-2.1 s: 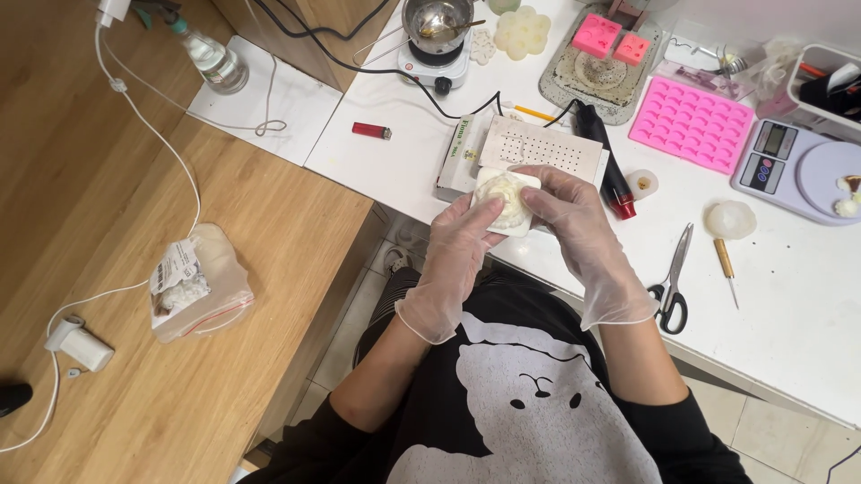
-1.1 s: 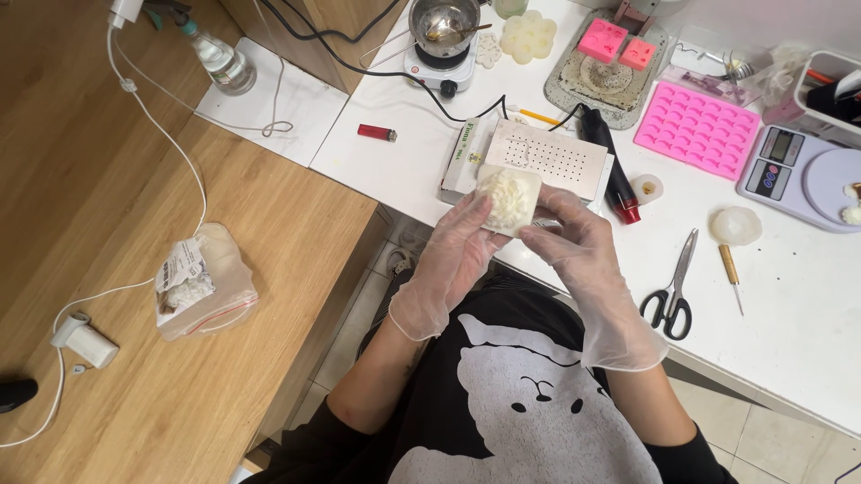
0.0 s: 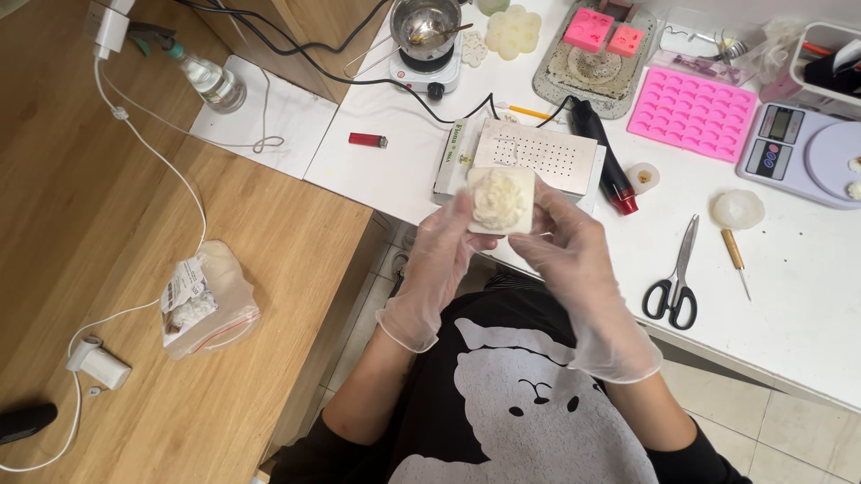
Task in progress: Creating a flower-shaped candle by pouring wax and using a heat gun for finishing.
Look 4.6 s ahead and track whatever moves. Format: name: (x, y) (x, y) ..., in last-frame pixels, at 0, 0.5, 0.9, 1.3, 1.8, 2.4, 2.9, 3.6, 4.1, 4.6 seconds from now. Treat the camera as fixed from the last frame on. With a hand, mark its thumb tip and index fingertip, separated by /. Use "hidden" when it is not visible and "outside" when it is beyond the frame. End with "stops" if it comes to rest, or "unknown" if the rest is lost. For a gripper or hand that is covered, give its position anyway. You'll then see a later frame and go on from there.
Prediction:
left hand: (462, 195)/(494, 186) (483, 209)/(491, 201) (485, 217)/(486, 204) (485, 218)/(489, 203) (485, 219)/(491, 207) (458, 200)/(490, 199) (469, 205)/(493, 208) (470, 207)/(493, 209) (474, 207)/(493, 209) (487, 218)/(497, 217)
right hand: (512, 240)/(526, 180) (512, 222)/(523, 174) (511, 224)/(521, 176) (510, 224)/(521, 176) (510, 226)/(525, 177) (551, 202)/(527, 190) (539, 202)/(526, 191) (533, 217)/(526, 194) (535, 214)/(526, 195) (531, 225)/(529, 196)

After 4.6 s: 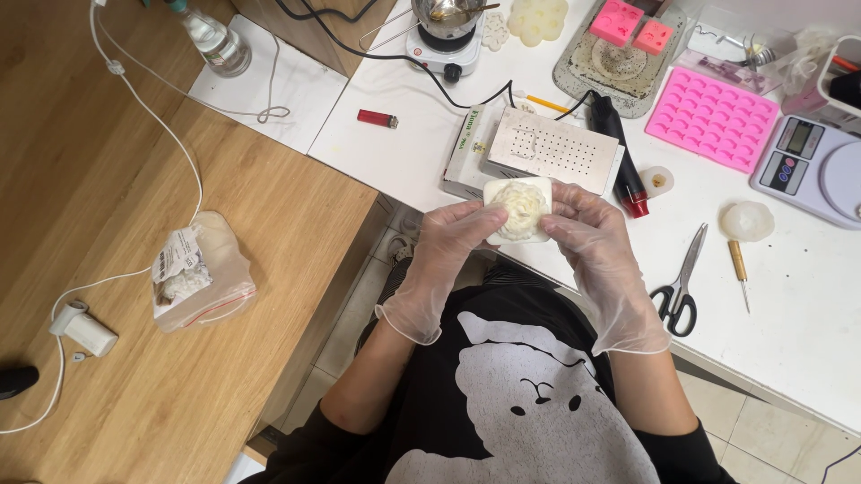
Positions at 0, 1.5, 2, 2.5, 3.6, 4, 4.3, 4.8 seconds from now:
white flower candle on square base: (518, 210) (515, 187) (478, 143) (487, 46) outside outside outside outside
left hand: (501, 213)/(509, 211) (459, 174)/(501, 178) (433, 110)/(485, 112) outside/(500, 22) outside outside outside outside
right hand: (544, 222)/(543, 191) (556, 167)/(529, 157) (506, 104)/(476, 118) outside/(490, 3) outside outside outside outside

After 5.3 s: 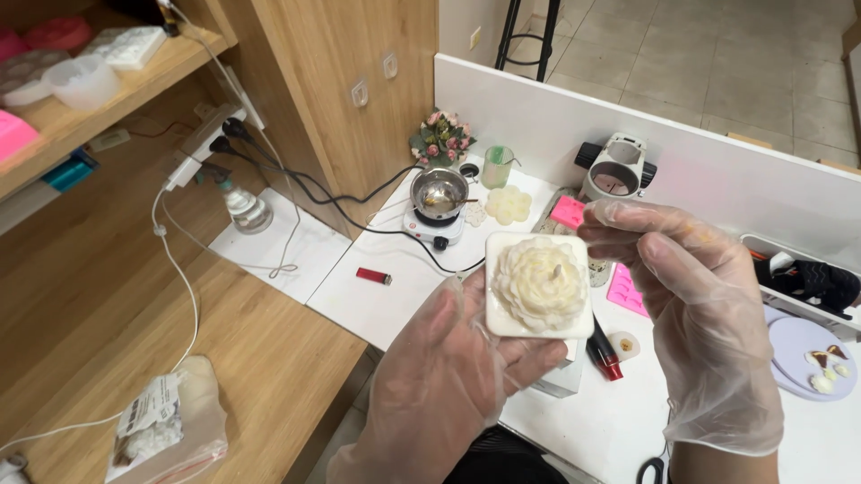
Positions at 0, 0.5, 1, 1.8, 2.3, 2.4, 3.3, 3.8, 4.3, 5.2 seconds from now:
white flower candle on square base: (540, 284) (477, 303) (514, 311) (403, 273) (506, 297) (521, 302) (570, 178) (563, 167) (575, 171) (586, 171)
left hand: (435, 283)/(528, 252) (403, 292)/(472, 280) (428, 293)/(508, 290) (355, 258)/(399, 264) (459, 275)/(502, 284) (477, 278)/(518, 289) (554, 148)/(574, 168) (555, 138)/(566, 160) (566, 146)/(578, 163) (570, 152)/(592, 165)
right hand: (646, 237)/(617, 212) (652, 279)/(637, 265) (615, 307)/(614, 305) (601, 289)/(602, 289) (721, 433)/(723, 426) (667, 398)/(674, 380) (659, 167)/(623, 176) (662, 168)/(632, 178) (650, 168)/(626, 176) (621, 184)/(619, 168)

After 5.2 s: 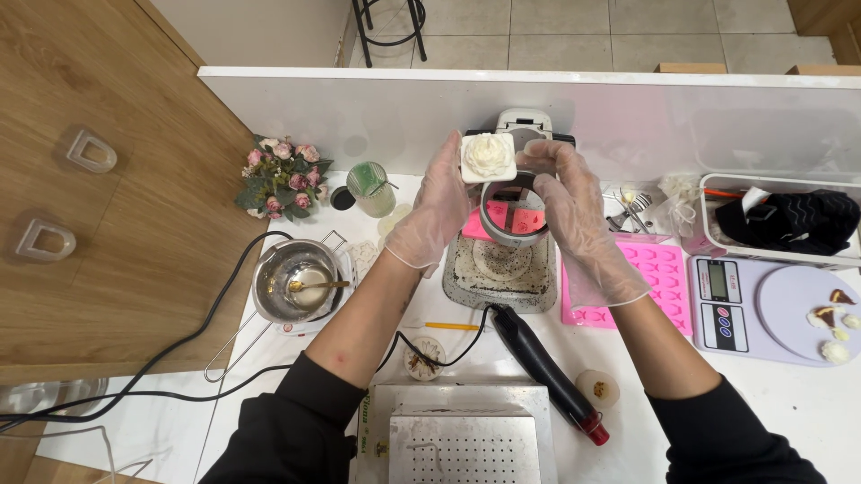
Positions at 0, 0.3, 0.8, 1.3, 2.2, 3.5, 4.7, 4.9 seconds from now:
white flower candle on square base: (487, 157) (486, 159) (489, 158) (499, 157) (508, 150) (518, 131) stops
left hand: (453, 132)/(493, 137) (453, 134)/(492, 138) (455, 134)/(493, 138) (464, 131)/(507, 138) (463, 135)/(503, 143) (429, 138)/(443, 128) outside outside
right hand: (546, 184)/(535, 149) (546, 183)/(536, 148) (543, 179)/(536, 143) (563, 168)/(559, 131) (570, 139)/(548, 128) (657, 160)/(645, 139) outside outside

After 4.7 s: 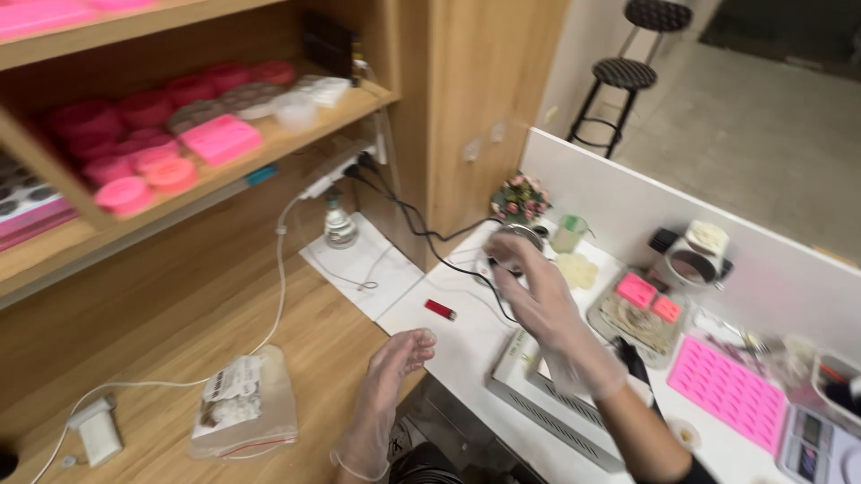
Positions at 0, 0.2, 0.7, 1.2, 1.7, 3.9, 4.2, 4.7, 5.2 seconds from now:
left hand: (408, 337)/(426, 334) (370, 351)/(387, 344) (301, 345)/(321, 338) (326, 335)/(350, 333) (338, 350)/(352, 346) (492, 327)/(504, 336) (534, 334)/(532, 343) (547, 372)/(530, 315) (532, 380)/(526, 310)
right hand: (498, 270)/(496, 244) (423, 183)/(409, 144) (353, 182)/(332, 162) (386, 244)/(374, 221) (356, 260)/(357, 243) (727, 392)/(721, 389) (710, 467)/(704, 453) outside/(623, 477) outside/(610, 476)

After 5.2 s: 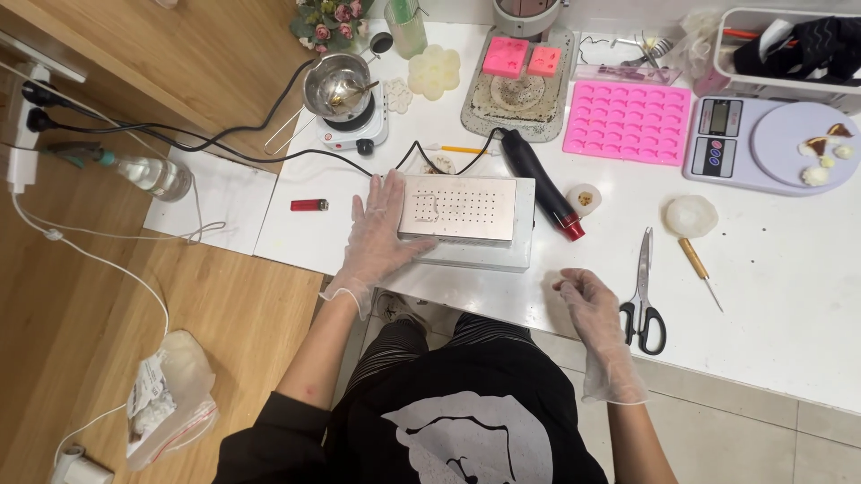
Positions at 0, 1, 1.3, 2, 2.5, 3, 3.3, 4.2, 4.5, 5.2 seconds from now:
yellow-handled metal scraper: (460, 149) (460, 149) (460, 149) (460, 149) (442, 137) (412, 192) (412, 224) (484, 241) (462, 227) (455, 197)
left hand: (438, 246)/(395, 173) (436, 248)/(415, 180) (440, 249)/(423, 182) (362, 233)/(373, 206) (364, 255)/(366, 202) (384, 279)/(385, 186) (395, 306)/(392, 198) (424, 255)/(382, 199) (446, 242)/(400, 192) (452, 239)/(408, 184)
right hand: (566, 284)/(562, 274) (551, 286)/(549, 279) (549, 288)/(547, 281) (481, 148)/(479, 140) (454, 141)/(460, 141) (458, 199)/(456, 189) (460, 222)/(452, 209) (512, 241)/(500, 225) (482, 229)/(482, 223) (486, 197)/(477, 193)

